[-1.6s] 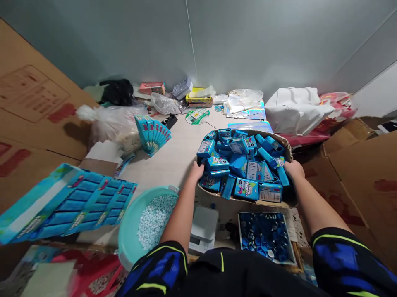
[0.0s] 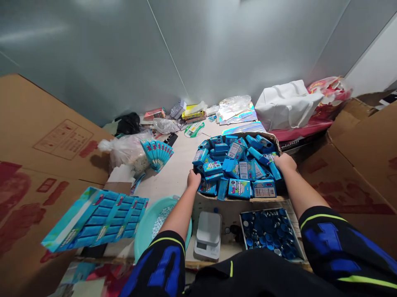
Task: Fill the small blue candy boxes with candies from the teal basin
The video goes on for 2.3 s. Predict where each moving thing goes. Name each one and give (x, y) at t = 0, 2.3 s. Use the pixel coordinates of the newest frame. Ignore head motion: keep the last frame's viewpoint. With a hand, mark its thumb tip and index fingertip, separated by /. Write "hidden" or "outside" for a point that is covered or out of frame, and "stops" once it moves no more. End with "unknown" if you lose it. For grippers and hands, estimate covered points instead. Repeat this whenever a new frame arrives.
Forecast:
cardboard tray of blue candy boxes: (238, 167) (228, 162)
left hand: (199, 171)/(196, 172) (184, 176)/(182, 177)
right hand: (277, 157)/(279, 158) (263, 146)/(261, 147)

